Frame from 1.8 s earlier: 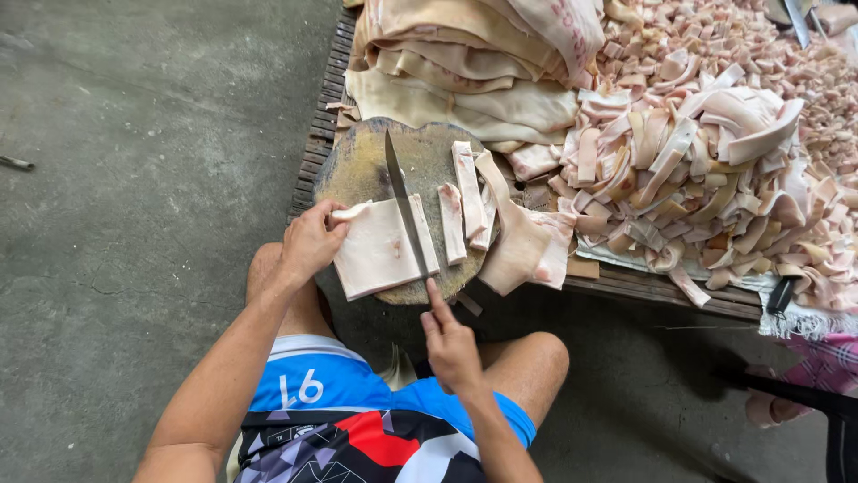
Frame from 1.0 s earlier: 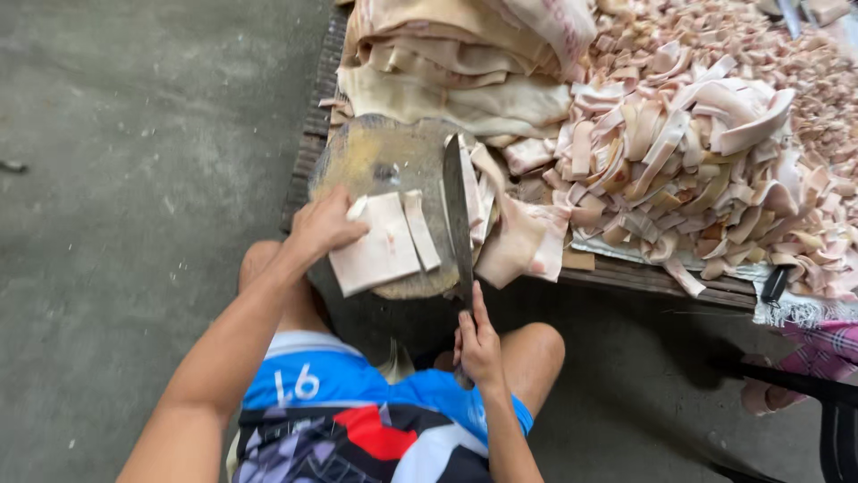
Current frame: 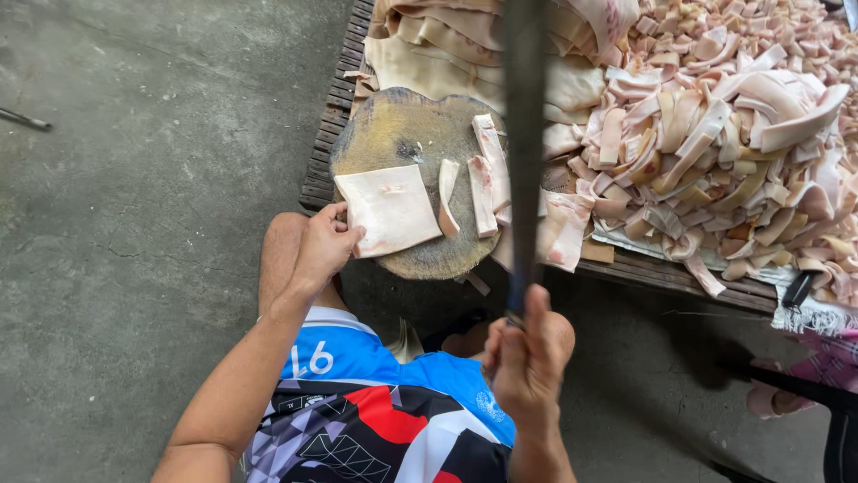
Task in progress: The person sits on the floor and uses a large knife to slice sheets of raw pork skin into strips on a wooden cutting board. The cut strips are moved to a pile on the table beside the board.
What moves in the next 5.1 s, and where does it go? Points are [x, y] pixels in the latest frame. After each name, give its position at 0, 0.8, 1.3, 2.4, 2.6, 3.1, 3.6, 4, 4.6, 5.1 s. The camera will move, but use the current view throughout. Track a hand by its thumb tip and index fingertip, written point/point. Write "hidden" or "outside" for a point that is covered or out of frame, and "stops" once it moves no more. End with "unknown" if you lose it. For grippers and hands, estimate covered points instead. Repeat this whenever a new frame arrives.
large knife: [524, 168] [454, 204] [556, 181] [436, 217] [423, 221] [561, 262] [558, 256] [539, 261] [532, 265] [531, 266]
square slab of pork skin: [387, 209] [407, 204] [411, 198] [410, 204] [410, 204] hidden hidden hidden hidden hidden
bunch of short pork skin strips: hidden hidden hidden [461, 194] [461, 194] [472, 223] [475, 221] [475, 221] [478, 207] [523, 177]
left hand: [361, 232]/[353, 210] [389, 221]/[380, 204] [391, 222]/[382, 215] [361, 224]/[363, 227] [364, 212]/[364, 209] [481, 211]/[500, 201] [503, 198]/[514, 199] [477, 204]/[470, 202] [426, 222]/[496, 239] [489, 200]/[511, 170]
right hand: [511, 338]/[538, 300] [449, 298]/[467, 265] [511, 327]/[551, 291] [434, 306]/[456, 275] [422, 308]/[444, 274] [532, 329]/[524, 306] [525, 314]/[525, 302] [512, 307]/[510, 300] [503, 306]/[501, 298] [504, 306]/[502, 298]

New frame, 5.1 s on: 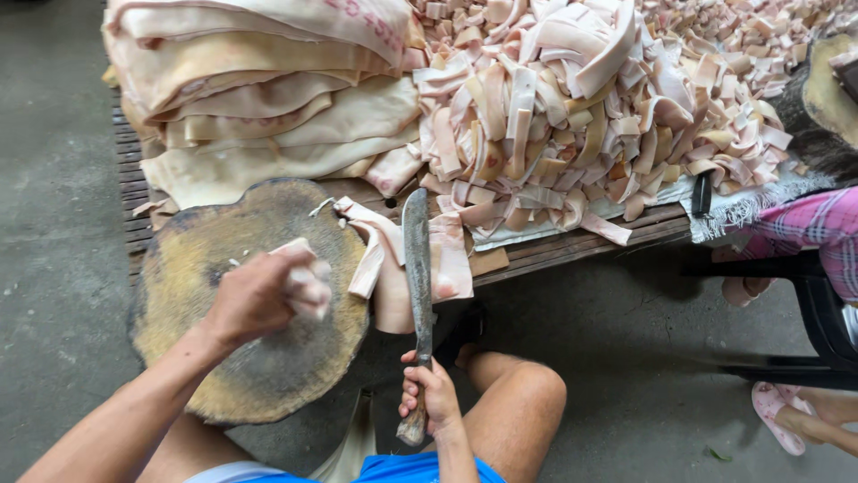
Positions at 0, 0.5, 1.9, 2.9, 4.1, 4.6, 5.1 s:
large knife: [421, 306] [427, 306] [443, 297] [468, 277] [478, 280] [321, 321] [288, 295]
long rectangular slab of pork skin: [406, 268] [406, 268] [406, 268] [406, 256] [294, 290] [286, 303] [262, 318]
left hand: [308, 294]/[310, 253] [508, 102]/[481, 96] [346, 279]/[363, 277] [445, 266]/[413, 213] [212, 320]/[208, 296] [210, 326]/[204, 302] [206, 337]/[197, 310]
right hand: [409, 368]/[406, 357] [415, 369]/[416, 360] [426, 362]/[431, 358] [447, 360]/[451, 352] [421, 466]/[480, 405] [371, 394]/[367, 354] [342, 387]/[334, 349]

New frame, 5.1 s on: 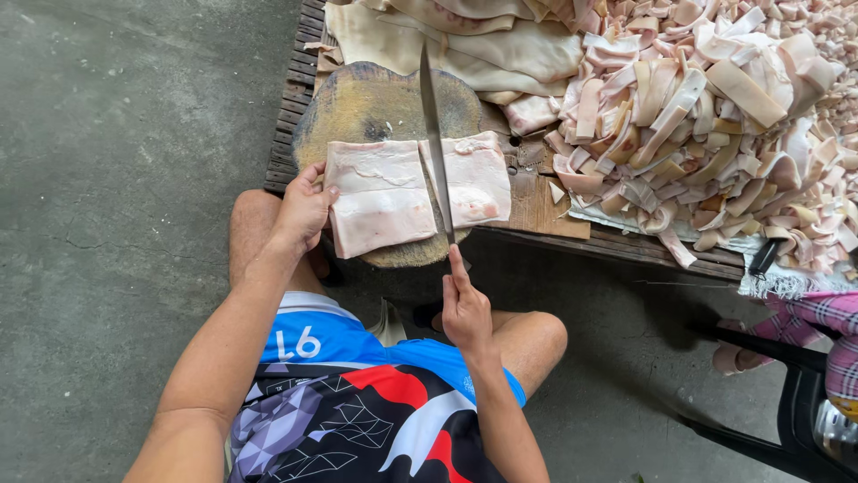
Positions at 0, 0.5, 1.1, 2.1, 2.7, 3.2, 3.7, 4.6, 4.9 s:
large knife: [440, 181] [412, 193] [418, 196] [426, 202] [425, 208] [441, 175] [651, 193] [413, 188] [646, 166]
long rectangular slab of pork skin: [381, 196] [378, 195] [374, 195] [379, 202] [358, 192] [387, 194] [383, 204] [377, 198] [380, 196]
left hand: [337, 187]/[335, 162] [341, 190]/[336, 164] [343, 185]/[337, 160] [354, 177]/[343, 159] [343, 159]/[334, 151] [349, 179]/[346, 168] [335, 197]/[337, 185] [341, 192]/[339, 184] [341, 192]/[340, 185]
right hand: [445, 277]/[455, 243] [421, 274]/[429, 239] [427, 281]/[438, 247] [439, 293]/[452, 261] [442, 292]/[455, 259] [444, 282]/[459, 247] [510, 333]/[543, 301] [431, 289]/[442, 250] [471, 321]/[468, 305]

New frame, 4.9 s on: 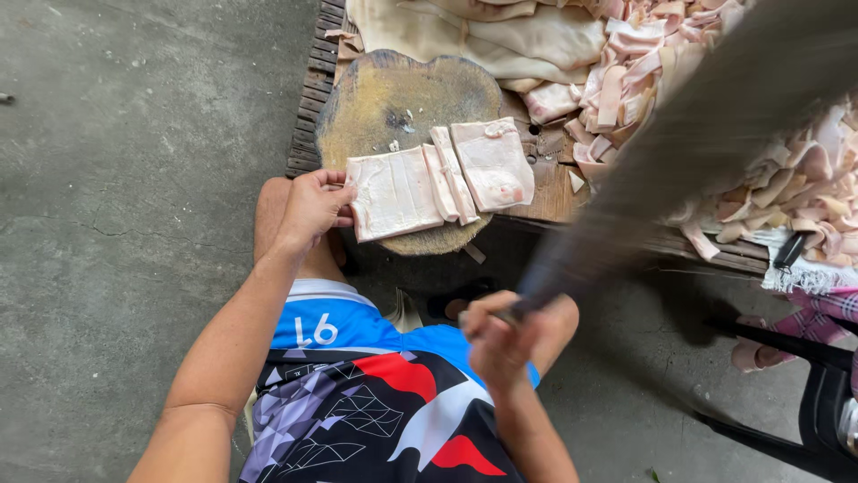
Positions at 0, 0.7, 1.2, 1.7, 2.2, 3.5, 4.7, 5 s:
large knife: [664, 161] [428, 160] [699, 215] [429, 192] [441, 168] [557, 215] [502, 222] [501, 215]
square pork skin piece with red spot: [493, 164] [493, 164] [493, 164] [493, 164] [493, 164] [493, 164] [573, 195] [669, 172]
handful of pork skin strips: [449, 178] [449, 178] [449, 178] [449, 178] [449, 178] [453, 202] [786, 101] [786, 101]
left hand: [354, 189]/[354, 182] [372, 178]/[370, 171] [366, 178]/[362, 172] [366, 190]/[358, 175] [339, 193]/[335, 188] [406, 214]/[450, 194] [536, 192]/[529, 167] [570, 169]/[586, 134]
right hand: [484, 316]/[481, 301] [435, 284]/[448, 249] [507, 331]/[558, 310] [440, 284]/[452, 245] [426, 289]/[446, 254] [524, 291]/[543, 262] [494, 284]/[499, 252] [498, 280]/[499, 249]

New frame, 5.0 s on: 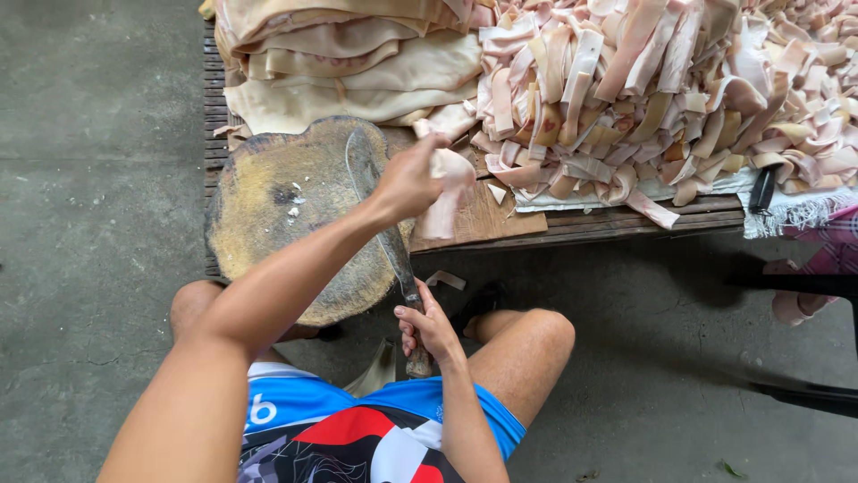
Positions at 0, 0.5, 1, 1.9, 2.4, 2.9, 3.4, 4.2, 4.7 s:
large knife: [393, 241] [403, 252] [373, 242] [441, 168] [351, 231] [280, 200] [316, 236] [365, 188] [314, 249]
square pork skin piece with red spot: [446, 185] [372, 209] [313, 246] [302, 244] [296, 248] [293, 249] [293, 251] [296, 244] [286, 253]
left hand: [434, 182]/[443, 142] [337, 221]/[316, 216] [275, 232]/[277, 225] [245, 235]/[248, 225] [247, 236]/[248, 225] [240, 234]/[242, 229] [247, 236]/[252, 231] [249, 241]/[241, 232] [251, 242]/[244, 235]
right hand: [397, 311]/[405, 274] [405, 306]/[407, 280] [385, 317]/[398, 280] [339, 375]/[351, 345] [360, 316]/[371, 275] [335, 337]/[338, 289] [346, 330]/[349, 293] [340, 381]/[353, 337] [341, 327]/[349, 287]

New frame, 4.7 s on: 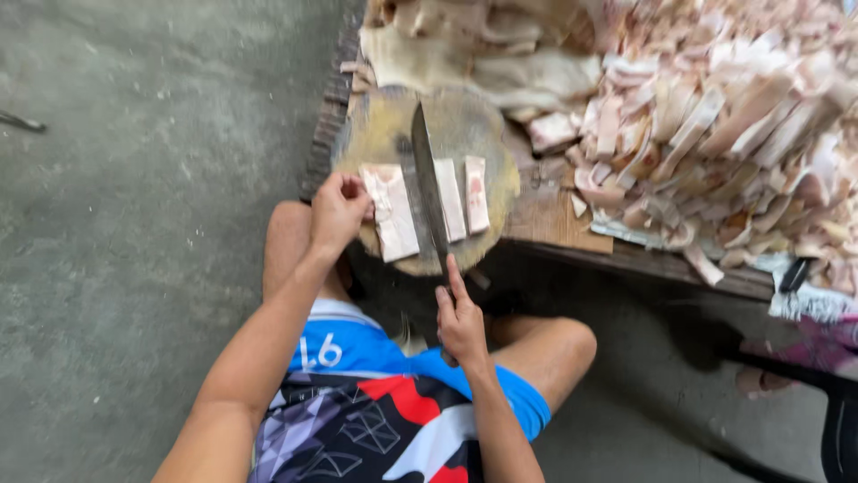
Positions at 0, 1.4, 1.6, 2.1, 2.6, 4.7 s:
large knife: [434, 215] [490, 208] [558, 225] [565, 249] [543, 249] [540, 235]
small bunch of pork skin strips: [459, 197] [471, 197] [489, 193] [506, 183] [851, 92] hidden
left hand: [371, 193]/[365, 184] [440, 201]/[417, 174] [499, 220]/[456, 163] [452, 203]/[441, 157] [772, 135]/[744, 88] unknown
right hand: [441, 292]/[454, 258] [476, 296]/[499, 263] [522, 304]/[551, 277] [543, 299]/[565, 276] [531, 299]/[548, 273] [524, 272]/[523, 251]

